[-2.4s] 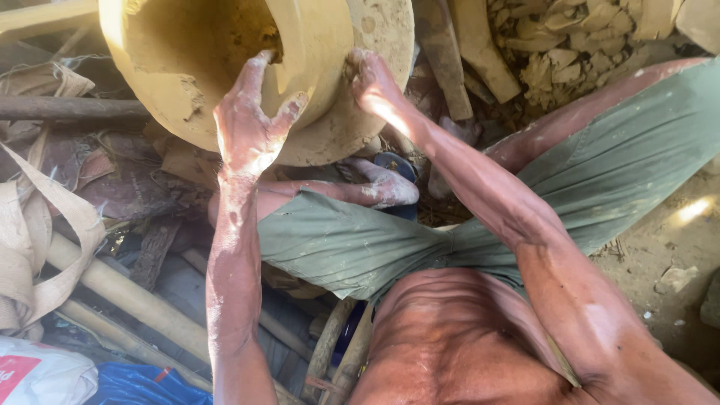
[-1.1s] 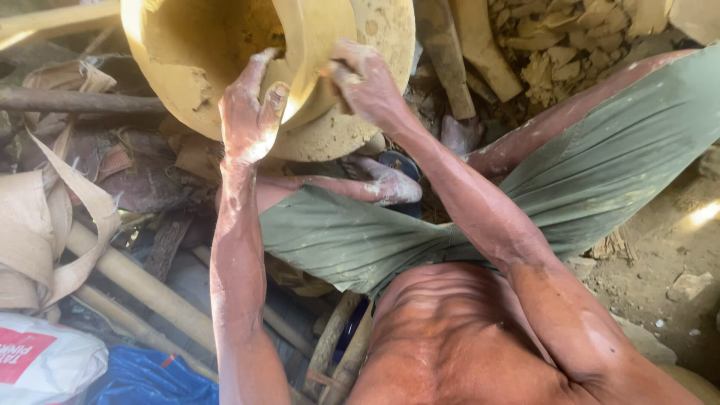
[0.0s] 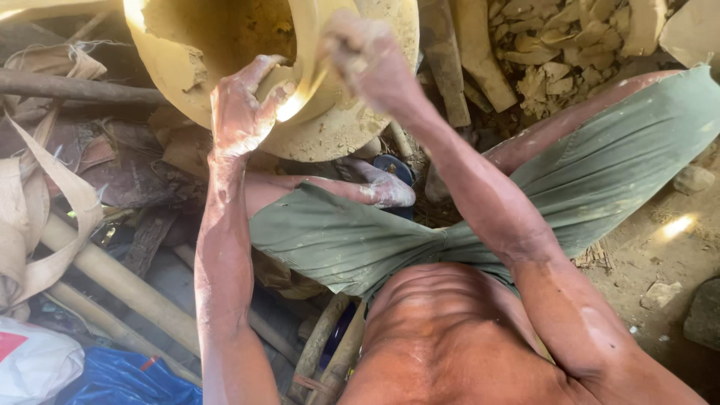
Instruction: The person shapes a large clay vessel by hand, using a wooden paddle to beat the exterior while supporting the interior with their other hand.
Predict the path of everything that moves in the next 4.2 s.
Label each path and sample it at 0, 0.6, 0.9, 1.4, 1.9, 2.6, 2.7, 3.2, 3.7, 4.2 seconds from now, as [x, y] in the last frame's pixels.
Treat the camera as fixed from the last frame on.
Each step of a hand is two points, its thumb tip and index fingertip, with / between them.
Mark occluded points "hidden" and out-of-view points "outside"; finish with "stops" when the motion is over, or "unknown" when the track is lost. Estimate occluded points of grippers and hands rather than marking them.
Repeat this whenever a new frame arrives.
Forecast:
large clay vessel: [238, 51] [237, 47] [240, 47] [251, 40] [223, 40] [231, 35] [232, 37] [233, 48] [239, 56] [234, 56]
blue clay-smeared paddle: hidden hidden hidden hidden hidden [419, 53] [419, 53] [429, 61] [401, 14] [372, 29]
left hand: [294, 85]/[283, 59] [293, 82]/[279, 57] [292, 79]/[280, 53] [303, 62]/[290, 38] [284, 78]/[270, 55] [290, 76]/[277, 56] [288, 74]/[275, 55] [287, 73]/[273, 53] [320, 96]/[273, 23] [320, 81]/[274, 16]
right hand: [338, 51]/[329, 55] [359, 75]/[348, 74] [346, 62]/[340, 68] [326, 107]/[304, 103] [452, 48]/[448, 53] [418, 65]/[416, 61] [418, 68]/[416, 65] [423, 104]/[425, 92] [386, 47]/[389, 39] [370, 83]/[372, 76]

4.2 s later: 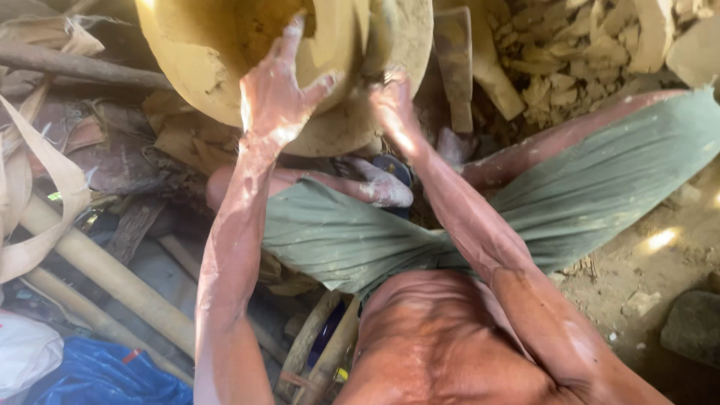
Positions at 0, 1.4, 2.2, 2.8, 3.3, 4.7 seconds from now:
large clay vessel: [250, 47] [249, 60] [246, 60] [244, 61] [245, 57] [242, 62]
blue clay-smeared paddle: [380, 36] [406, 23] [400, 30] [359, 47] [379, 21] [380, 26]
left hand: [333, 81]/[294, 12] [330, 73]/[291, 21] [325, 71]/[284, 21] stops
right hand: [375, 88]/[376, 82] [406, 31]/[404, 22] [383, 68]/[381, 70] [345, 93]/[351, 89] [351, 74]/[352, 81] [353, 73]/[356, 61]

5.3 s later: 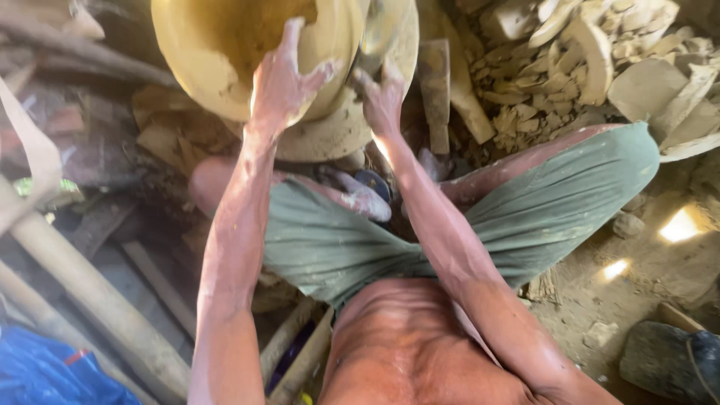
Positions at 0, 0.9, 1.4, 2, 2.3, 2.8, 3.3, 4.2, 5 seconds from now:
large clay vessel: [257, 47] [256, 46] [256, 53] [253, 42] [259, 32] [269, 29] [271, 31] [267, 43] [247, 50]
blue clay-smeared paddle: [382, 32] [382, 35] [368, 42] [363, 21] [376, 9] [380, 16] [376, 9] [366, 33] [353, 35]
left hand: [340, 62]/[304, 18] [336, 49]/[305, 20] [324, 49]/[301, 27] [324, 60]/[301, 31] [332, 67]/[306, 35] [341, 85]/[315, 46] [351, 108]/[324, 54] [345, 88]/[314, 50] [338, 62]/[293, 12]
right hand: [360, 74]/[363, 66] [341, 80]/[346, 73] [347, 82]/[349, 77] [349, 63]/[351, 53] [370, 57]/[374, 52] [369, 71]/[372, 71] [372, 57]/[374, 57] [351, 93]/[352, 80] [336, 94]/[338, 85]

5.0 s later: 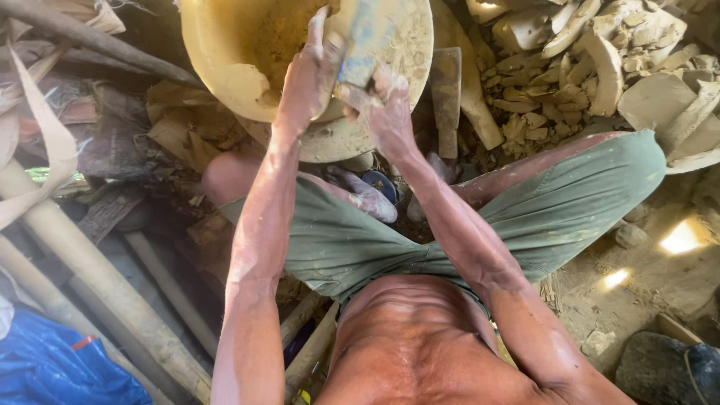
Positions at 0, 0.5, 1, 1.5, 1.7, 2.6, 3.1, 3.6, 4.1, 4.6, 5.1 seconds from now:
large clay vessel: [270, 47] [282, 53] [287, 45] [282, 53] [290, 42] [286, 50] [299, 47] [291, 43] [296, 48] [302, 38] [291, 36]
blue clay-smeared paddle: [369, 36] [397, 44] [402, 35] [381, 46] [426, 33] [407, 55] [436, 50] [394, 53] [422, 80] [407, 60] [400, 55]
round pottery turntable: [343, 129] [343, 129] [363, 119] [351, 140] [366, 125] [361, 131] [382, 117] [375, 121] [374, 125] [359, 129] [363, 131]
left hand: [353, 61]/[313, 14] [357, 75]/[328, 87] [355, 81]/[329, 83] [360, 82]/[335, 81] [363, 86]/[337, 72] [373, 77]/[345, 74] [358, 100]/[334, 70] [371, 92]/[345, 73] [353, 90]/[334, 66] [374, 86]/[353, 75] [369, 69]/[354, 70]
right hand: [350, 90]/[353, 82] [370, 93]/[368, 94] [386, 89]/[385, 87] [368, 99]/[370, 87] [387, 88]/[387, 77] [375, 98]/[377, 105] [409, 84]/[412, 75] [405, 88]/[404, 83] [388, 122]/[391, 119] [372, 115]/[374, 109] [380, 102]/[380, 99]

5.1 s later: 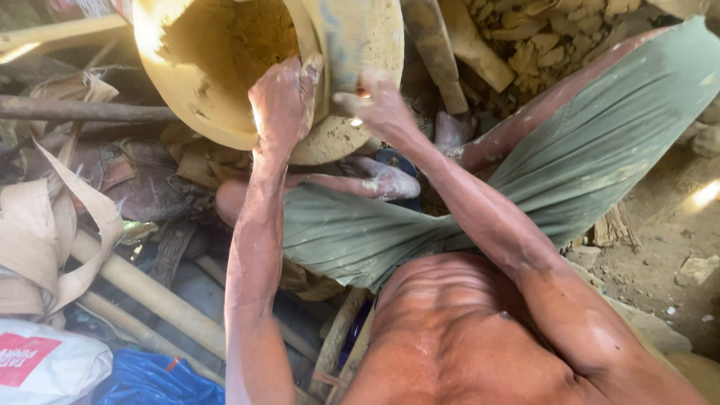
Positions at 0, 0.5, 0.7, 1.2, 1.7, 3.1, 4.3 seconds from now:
large clay vessel: [231, 62] [234, 64] [242, 69] [238, 61] [243, 62] [244, 71] [230, 61]
blue clay-smeared paddle: [349, 40] [355, 35] [370, 35] [335, 51] [358, 25] [347, 22] [361, 20]
round pottery turntable: [338, 129] [341, 130] [348, 130] [370, 88] [349, 127] stops
left hand: [317, 69]/[307, 72] [313, 70]/[300, 79] [314, 88]/[294, 70] [313, 84]/[289, 62] [317, 64]/[299, 57] [305, 91]/[294, 82] [315, 76]/[300, 75]
right hand: [342, 97]/[344, 93] [360, 83]/[357, 86] [367, 82]/[367, 85] [331, 121]/[337, 116] [357, 75]/[358, 83] [363, 66]/[361, 69] [349, 62]/[352, 64]

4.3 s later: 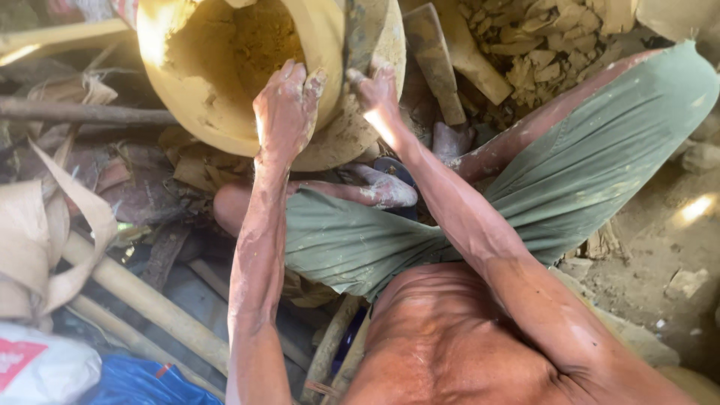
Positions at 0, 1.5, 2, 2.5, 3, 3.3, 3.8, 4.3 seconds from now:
blue clay-smeared paddle: [364, 32] [357, 38] [345, 17] [351, 20] [340, 55] [379, 30] [339, 55] [371, 44]
round pottery turntable: [349, 126] [337, 130] [343, 125] [344, 125] [340, 143] [352, 125] [341, 140] [346, 132]
left hand: [319, 80]/[305, 80] [315, 61]/[298, 71] [304, 59]/[291, 73] [315, 62]/[297, 68] [318, 62]/[301, 77] [313, 60]/[300, 72] [316, 54]/[300, 62] [316, 90]/[273, 43]
right hand: [353, 71]/[356, 73] [347, 83]/[350, 87] [344, 64]/[350, 69] [352, 53]/[357, 52] [338, 113]/[344, 113] [376, 75]/[375, 66] [340, 107]/[347, 89] [355, 94]/[356, 91]

